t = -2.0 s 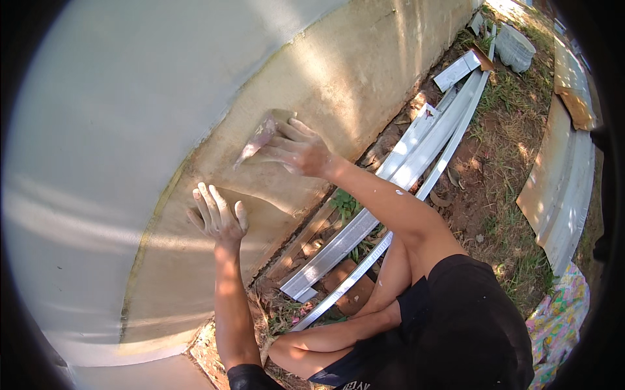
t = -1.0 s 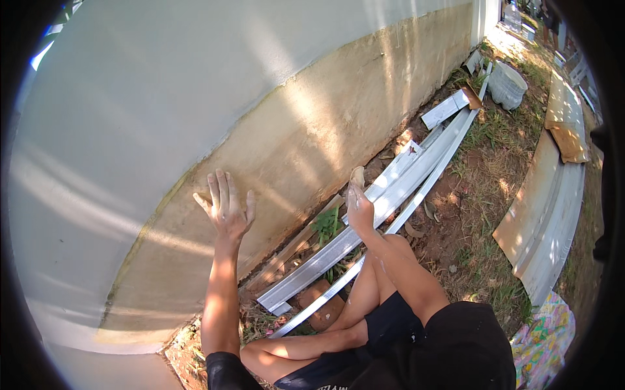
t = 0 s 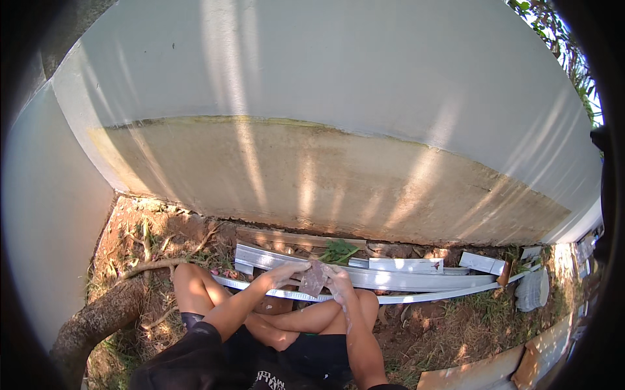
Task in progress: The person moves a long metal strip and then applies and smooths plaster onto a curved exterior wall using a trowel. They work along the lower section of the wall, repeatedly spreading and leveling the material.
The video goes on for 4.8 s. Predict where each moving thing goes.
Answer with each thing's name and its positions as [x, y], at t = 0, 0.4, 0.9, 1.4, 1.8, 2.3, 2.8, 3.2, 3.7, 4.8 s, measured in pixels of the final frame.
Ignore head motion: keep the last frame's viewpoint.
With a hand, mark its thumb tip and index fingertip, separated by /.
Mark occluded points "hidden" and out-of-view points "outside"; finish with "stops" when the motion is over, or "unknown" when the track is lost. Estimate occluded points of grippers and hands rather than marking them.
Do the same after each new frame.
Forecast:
folded sandpaper sheet: [313, 279] [308, 294] [282, 287] [293, 276] [293, 275] [307, 271] [317, 271] [316, 270] [311, 268] [311, 269]
left hand: [307, 264]/[312, 268] [305, 281]/[309, 275] [288, 278]/[296, 274] [293, 276]/[300, 274] [291, 271]/[292, 271] [267, 269]/[266, 268] [257, 261]/[257, 266] [256, 264]/[256, 270] [258, 264]/[255, 268] [258, 270]/[255, 272]
right hand: [326, 268]/[323, 266] [317, 278]/[315, 279] [289, 285]/[284, 281] [288, 274]/[284, 272] [291, 275]/[298, 269] [299, 272]/[307, 262] [314, 278]/[315, 263] [314, 284]/[312, 265] [306, 280]/[309, 274] [307, 284]/[310, 274]

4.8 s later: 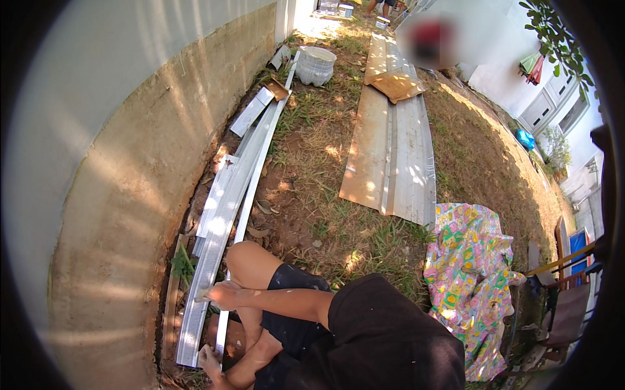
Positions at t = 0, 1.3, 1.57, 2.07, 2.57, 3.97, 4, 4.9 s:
left hand: [206, 345]/[209, 347] [207, 344]/[210, 347] [207, 344]/[211, 347] [208, 345]/[211, 347] [208, 345]/[211, 347] [209, 345]/[211, 347] [209, 345]/[211, 347] [148, 335]/[145, 333]

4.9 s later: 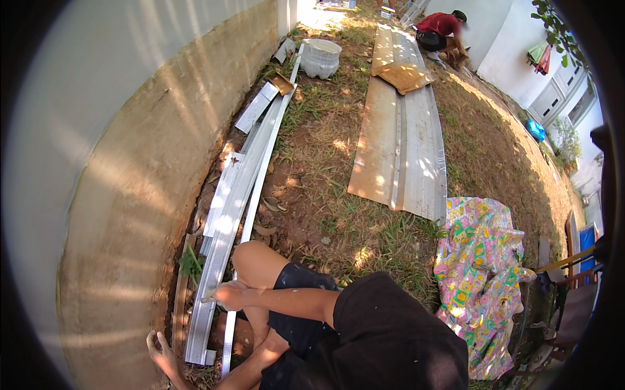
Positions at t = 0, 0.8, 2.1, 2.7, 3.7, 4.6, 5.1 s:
folded sandpaper sheet: [208, 297] [172, 228] [118, 203] [107, 231] [109, 214] [141, 132] [141, 132]
left hand: [157, 334]/[154, 332] [78, 267]/[71, 242] [71, 261]/[69, 238] [70, 266]/[67, 242] [72, 267]/[69, 241] [74, 264]/[70, 237] [74, 262]/[69, 236]
right hand: [224, 302]/[211, 298] [174, 247]/[172, 231] [118, 221]/[117, 200] [125, 241]/[107, 223] [131, 216]/[107, 204] [135, 145]/[146, 124] [132, 145]/[146, 139]

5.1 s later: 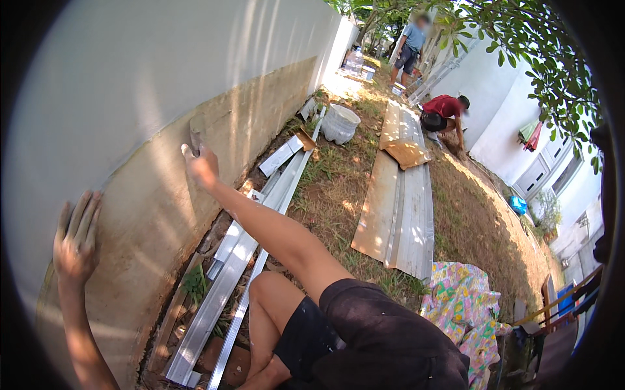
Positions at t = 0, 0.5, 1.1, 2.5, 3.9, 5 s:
folded sandpaper sheet: [194, 138] [197, 132] [204, 123] [203, 108] [186, 108] [177, 114]
left hand: [87, 231]/[95, 201] [82, 229]/[92, 201] [84, 232]/[92, 204] [88, 231]/[88, 209] stops
right hand: [184, 146]/[195, 147] [186, 145]/[193, 154] [200, 133]/[208, 127] [187, 124]/[202, 108] [169, 131]/[183, 108] [179, 137]/[182, 115]

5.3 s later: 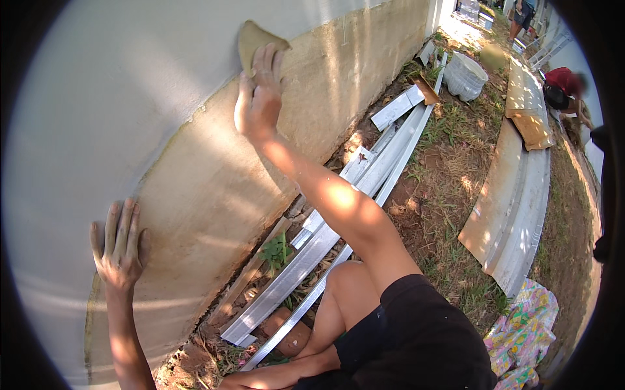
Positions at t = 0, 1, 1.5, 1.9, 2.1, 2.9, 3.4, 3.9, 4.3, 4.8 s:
folded sandpaper sheet: [260, 46] [332, 45] [330, 72] [280, 97] [330, 85] [261, 94] [271, 99] [250, 119] [276, 84] [250, 92]
right hand: [246, 72]/[258, 49] [324, 53]/[322, 59] [319, 86]/[321, 83] [284, 115]/[296, 94] [319, 92]/[331, 89] [254, 117]/[254, 97] [262, 122]/[265, 98] [243, 143]/[244, 119] [259, 98]/[273, 76] [234, 115]/[247, 84]

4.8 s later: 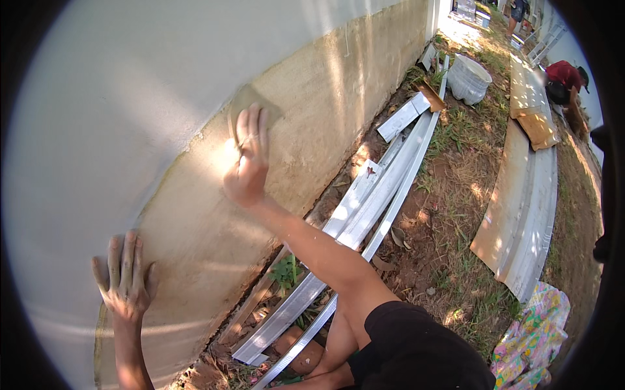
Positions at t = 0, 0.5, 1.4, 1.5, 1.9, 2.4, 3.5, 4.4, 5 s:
folded sandpaper sheet: [251, 113] [265, 102] [340, 73] [322, 84] [337, 71] [349, 41] [284, 203] [272, 352] [285, 355]
left hand: [146, 262]/[133, 237] [146, 261]/[139, 235] [141, 261]/[137, 236] [141, 260]/[137, 235] [140, 264]/[134, 239] [140, 266]/[130, 241] [145, 262]/[140, 239] [273, 372]/[259, 366] [281, 371]/[279, 367]
right hand: [235, 139]/[247, 105] [247, 129]/[261, 97] [316, 89]/[328, 71] [305, 102]/[319, 85] [319, 91]/[326, 79] [333, 60]/[340, 49] [300, 198]/[284, 192] [282, 353]/[268, 343] [290, 361]/[283, 327]

